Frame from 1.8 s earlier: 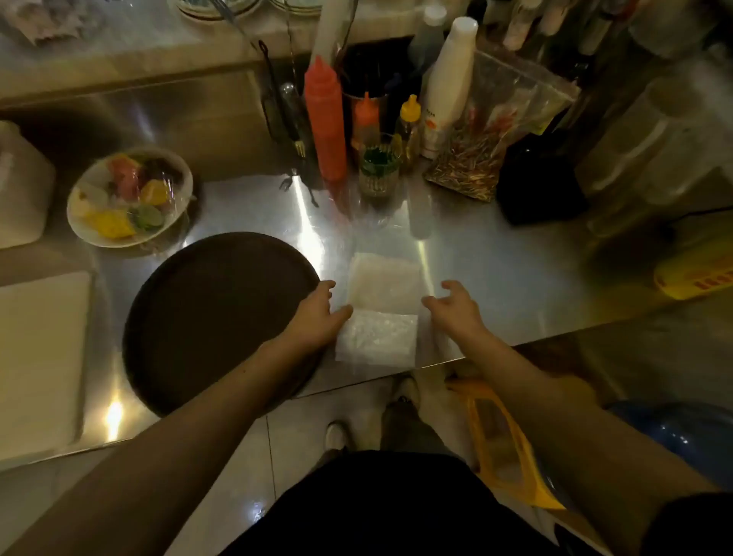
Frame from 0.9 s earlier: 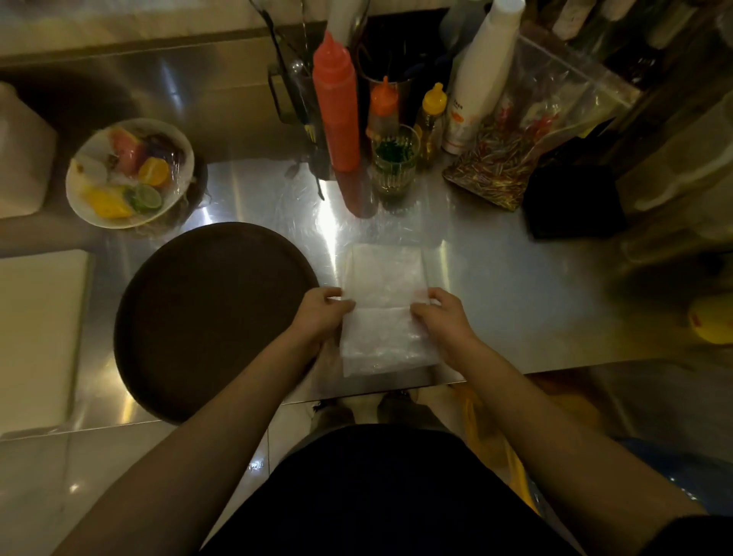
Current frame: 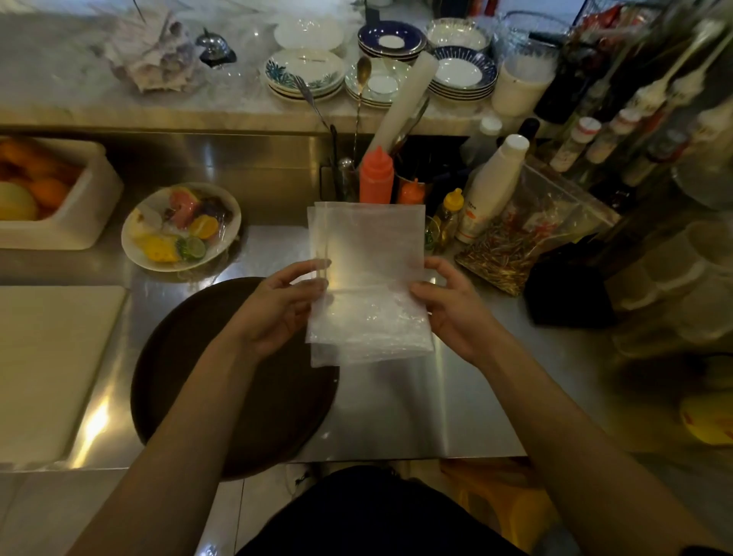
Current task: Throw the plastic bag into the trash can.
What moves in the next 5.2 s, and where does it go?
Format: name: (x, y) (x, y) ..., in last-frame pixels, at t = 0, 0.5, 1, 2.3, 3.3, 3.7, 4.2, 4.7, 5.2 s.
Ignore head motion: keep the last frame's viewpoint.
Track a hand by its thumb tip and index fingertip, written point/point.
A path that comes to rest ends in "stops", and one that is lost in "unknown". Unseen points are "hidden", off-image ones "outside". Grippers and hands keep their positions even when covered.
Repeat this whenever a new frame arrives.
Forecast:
clear plastic bag: (369, 283) (344, 309) (319, 303) (294, 285) (193, 319) (158, 344) outside outside hidden
left hand: (322, 288)/(330, 266) (280, 291)/(286, 280) (281, 270)/(291, 267) (255, 308)/(260, 286) (132, 332)/(141, 316) (91, 387)/(3, 372) outside unknown
right hand: (410, 291)/(407, 265) (389, 277)/(381, 270) (370, 264)/(352, 266) (311, 282)/(316, 256) (209, 316)/(221, 262) (202, 352)/(186, 295) outside unknown

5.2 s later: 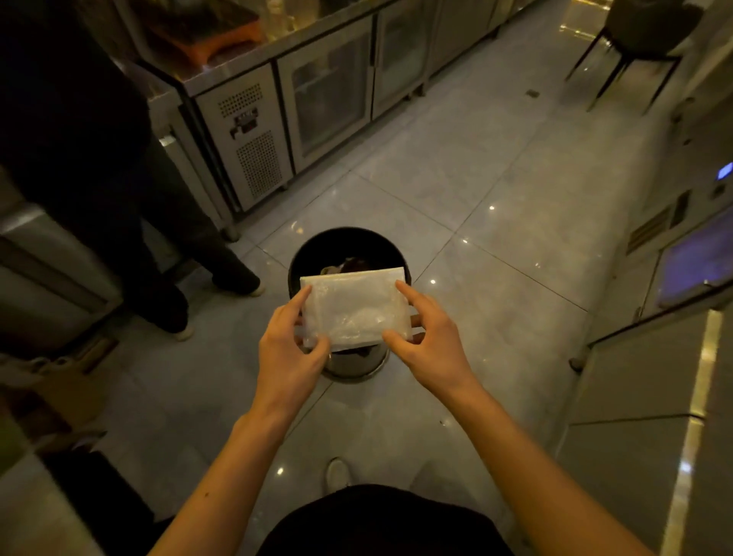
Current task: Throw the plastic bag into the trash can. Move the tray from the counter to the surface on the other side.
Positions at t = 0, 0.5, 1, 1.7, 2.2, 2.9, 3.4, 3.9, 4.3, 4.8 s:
clear plastic bag: (355, 308) (356, 272) (361, 245) (344, 260) (344, 260) (344, 260) hidden hidden hidden hidden
left hand: (324, 334)/(307, 282) (338, 280)/(319, 245) (358, 248)/(335, 225) (333, 242)/(325, 228) (334, 215)/(332, 207) (527, 247)/(535, 233) outside outside outside outside
right hand: (384, 330)/(399, 279) (382, 273)/(389, 237) (389, 235)/(389, 211) (372, 231)/(372, 215) (365, 204)/(371, 190) (575, 272)/(599, 253) outside outside outside outside

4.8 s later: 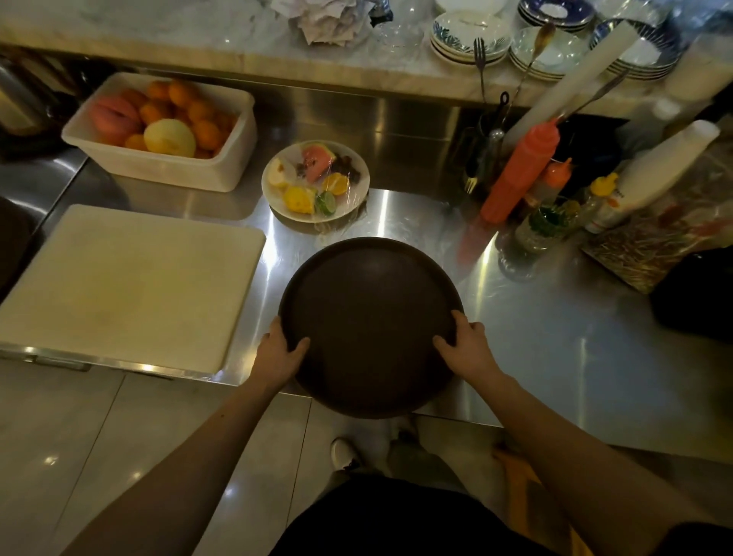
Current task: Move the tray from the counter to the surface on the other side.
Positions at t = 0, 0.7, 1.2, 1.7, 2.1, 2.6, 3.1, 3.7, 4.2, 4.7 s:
round dark brown tray: (371, 327) (375, 334) (381, 311) (320, 305) (206, 355) (1, 439) outside outside outside outside
left hand: (310, 340)/(286, 321) (327, 332)/(281, 319) (324, 319)/(270, 300) (245, 346)/(161, 344) (92, 435)/outside outside outside outside outside outside
right hand: (435, 337)/(455, 311) (440, 324)/(466, 301) (461, 299)/(489, 266) (398, 270)/(418, 227) (279, 301)/(295, 243) (71, 367)/(99, 292) (3, 308)/(33, 247) outside outside outside

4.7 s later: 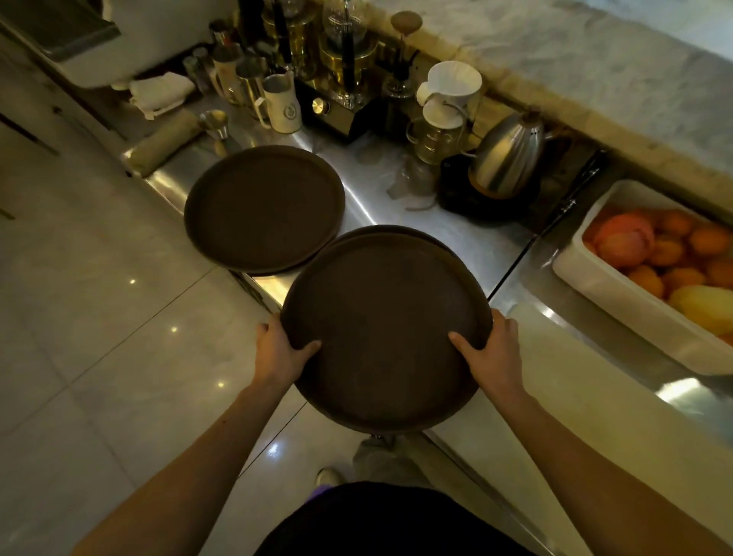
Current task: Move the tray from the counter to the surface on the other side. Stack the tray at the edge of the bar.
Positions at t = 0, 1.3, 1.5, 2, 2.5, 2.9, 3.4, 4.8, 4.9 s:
round dark brown tray: (386, 332) (388, 310) stops
left hand: (320, 341)/(283, 312) (328, 318)/(299, 299) (331, 316)/(301, 294) (297, 280)/(276, 262) (162, 268)/(146, 251) (127, 253)/(116, 238) (175, 215)/(162, 203) (218, 169)/(201, 147) (231, 173)/(218, 150)
right hand: (450, 330)/(484, 308) (449, 318)/(480, 298) (450, 317)/(479, 298) (406, 281)/(428, 256) (281, 259)/(304, 227) (251, 251)/(279, 219) (290, 225)/(320, 203) (301, 208)/(347, 207) (311, 220)/(361, 223)

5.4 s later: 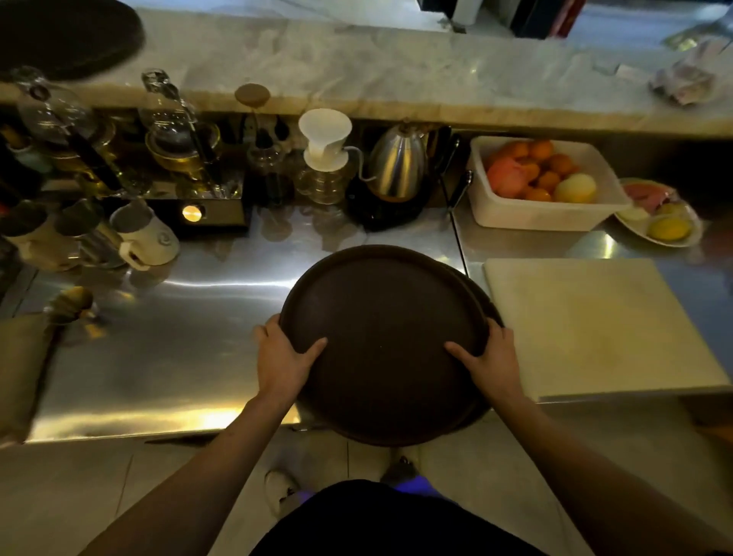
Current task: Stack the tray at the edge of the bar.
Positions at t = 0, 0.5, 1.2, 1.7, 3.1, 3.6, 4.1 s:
round dark brown tray: (384, 345) (437, 355) (422, 352) (418, 348) (415, 268) (349, 181) (121, 13)
left hand: (330, 340)/(287, 317) (389, 359)/(342, 342) (368, 362)/(332, 347) (366, 355)/(328, 340) (341, 260)/(291, 238) (248, 177)/(161, 150) outside
right hand: (450, 343)/(487, 322) (495, 347)/(518, 329) (481, 348)/(503, 328) (477, 343)/(500, 323) (500, 246)/(518, 213) (439, 139)/(456, 101) outside

